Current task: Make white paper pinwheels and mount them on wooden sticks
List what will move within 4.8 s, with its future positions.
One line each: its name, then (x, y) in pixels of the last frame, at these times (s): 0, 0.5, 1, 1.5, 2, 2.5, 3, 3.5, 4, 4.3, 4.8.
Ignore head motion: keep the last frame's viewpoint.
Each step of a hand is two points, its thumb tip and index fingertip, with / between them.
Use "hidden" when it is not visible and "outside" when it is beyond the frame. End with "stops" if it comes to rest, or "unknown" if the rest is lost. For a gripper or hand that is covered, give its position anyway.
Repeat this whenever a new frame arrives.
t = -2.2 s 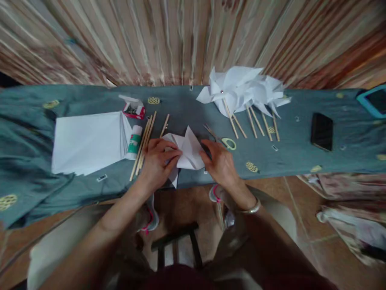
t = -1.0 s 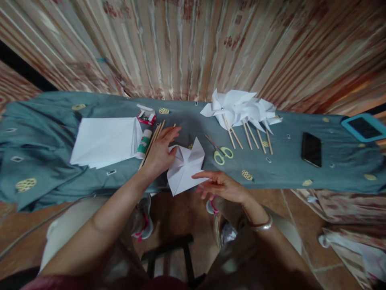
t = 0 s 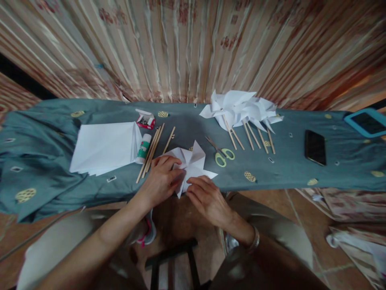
left hand: (179, 178)/(184, 174) (181, 173)/(186, 168) (179, 163)/(183, 161) (178, 163)/(183, 163) (182, 167)/(187, 165) (186, 170)/(190, 167) (187, 170)/(190, 167) (188, 171)/(191, 169) (188, 171)/(192, 172) (190, 171)/(191, 174) (188, 168)/(191, 169)
right hand: (189, 192)/(186, 194) (193, 174)/(191, 175) (193, 173)/(192, 171) (192, 172)/(193, 170) (192, 171)/(193, 170) (192, 171)/(193, 169) (192, 171)/(193, 169) (193, 172)/(196, 174) (212, 163)/(210, 165) (206, 158)/(205, 159) (210, 150)/(207, 147)

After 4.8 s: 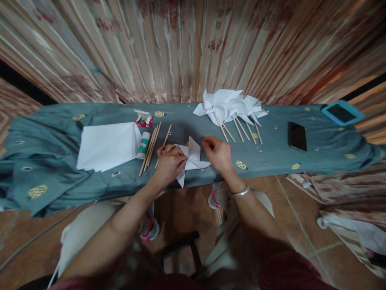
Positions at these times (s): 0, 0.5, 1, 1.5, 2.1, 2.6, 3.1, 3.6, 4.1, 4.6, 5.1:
right hand: (204, 142)/(202, 140) (191, 167)/(192, 162) (193, 170)/(191, 174) (193, 168)/(193, 166) (193, 168)/(193, 166) (193, 166)/(194, 165) (193, 166)/(194, 165) (193, 166)/(193, 166) (203, 153)/(202, 151) (195, 162)/(188, 161) (198, 153)/(198, 142)

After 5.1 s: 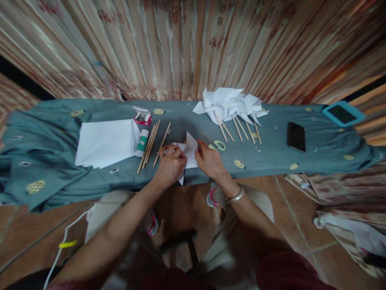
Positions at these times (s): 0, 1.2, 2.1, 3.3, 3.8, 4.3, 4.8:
white paper pinwheel: (187, 155) (185, 154) (184, 155) (182, 156) (182, 154) (179, 154) (176, 151)
left hand: (186, 161)/(187, 163) (184, 163)/(189, 160) (180, 168)/(185, 160) (177, 169)/(184, 163) (174, 165)/(184, 161) (174, 164)/(166, 141) (174, 159)/(169, 145)
right hand: (197, 152)/(197, 141) (190, 154)/(189, 151) (186, 156)/(184, 153) (180, 158)/(183, 154) (180, 157)/(182, 152) (177, 155)/(179, 151) unknown

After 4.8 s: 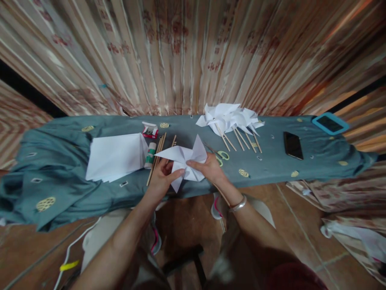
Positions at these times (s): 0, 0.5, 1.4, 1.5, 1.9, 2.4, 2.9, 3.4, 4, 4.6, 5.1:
white paper pinwheel: (186, 163) (183, 163) (180, 164) (179, 164) (174, 163) (175, 163) (147, 156) (137, 133) (135, 142) (154, 142) (167, 140)
small metal thumbtack: hidden hidden hidden hidden hidden hidden hidden hidden (174, 144) (181, 151) (190, 156)
left hand: (185, 170)/(178, 157) (189, 166)/(181, 159) (183, 169)/(177, 162) (181, 169)/(175, 163) (176, 168)/(169, 159) (176, 167)/(170, 159) (151, 156)/(140, 155) (140, 134)/(130, 132) (135, 143)/(128, 142) (156, 143)/(149, 142) (169, 142)/(162, 140)

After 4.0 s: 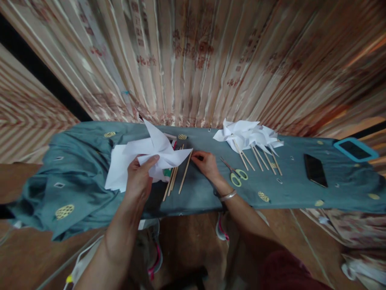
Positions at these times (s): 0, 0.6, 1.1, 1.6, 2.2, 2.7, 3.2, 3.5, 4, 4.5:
white paper pinwheel: (160, 155) (179, 156) (192, 155) (200, 156) (195, 156) (199, 158) (205, 161) (205, 161) (211, 165) (210, 165)
small metal thumbtack: (192, 156) (205, 168) (214, 175) (203, 183) (213, 180) (210, 182) (210, 168) (215, 167) (213, 169) (212, 170)
left hand: (161, 156)/(153, 154) (182, 158)/(173, 155) (194, 158)/(186, 154) (201, 160)/(195, 155) (196, 158)/(189, 152) (199, 161)/(193, 156) (205, 164)/(201, 159) (205, 162)/(199, 158) (211, 169)/(208, 161) (208, 169)/(207, 161)
right hand: (192, 158)/(189, 158) (207, 171)/(207, 166) (216, 178)/(216, 173) (205, 187)/(205, 181) (214, 184)/(210, 182) (211, 188)/(209, 183) (212, 170)/(211, 169) (216, 169)/(216, 169) stops

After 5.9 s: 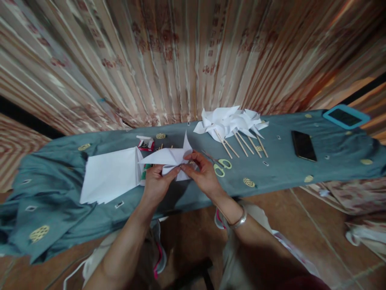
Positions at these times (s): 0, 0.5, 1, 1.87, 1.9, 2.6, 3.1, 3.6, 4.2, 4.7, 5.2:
white paper pinwheel: (178, 163) (180, 164) (181, 166) (180, 165) (180, 165) (181, 166) (181, 166) (182, 168) (184, 172) (216, 155) (211, 161)
small metal thumbtack: (180, 166) (180, 167) (181, 168) (181, 168) (181, 168) (181, 168) (181, 168) (182, 171) (185, 174) (216, 158) (212, 163)
wooden stick: (155, 178) (155, 178) (155, 178) (155, 178) (155, 178) (155, 178) (155, 178) (155, 178) (155, 178) (155, 178) (166, 163)
left hand: (182, 168)/(178, 166) (183, 169)/(179, 166) (181, 169)/(179, 168) (181, 168)/(179, 168) (181, 168)/(179, 168) (180, 170)/(178, 171) (180, 170)/(177, 171) (181, 173)/(179, 173) (185, 175)/(186, 174) (166, 163)/(170, 157) (170, 157)/(173, 148)
right hand: (181, 166)/(184, 159) (181, 168)/(199, 139) (182, 167)/(187, 151) (182, 166)/(187, 153) (182, 166)/(186, 153) (182, 168)/(186, 156) (183, 166)/(186, 151) (182, 168)/(186, 157) (185, 174)/(190, 160) (215, 158)/(221, 150) (213, 162)/(216, 152)

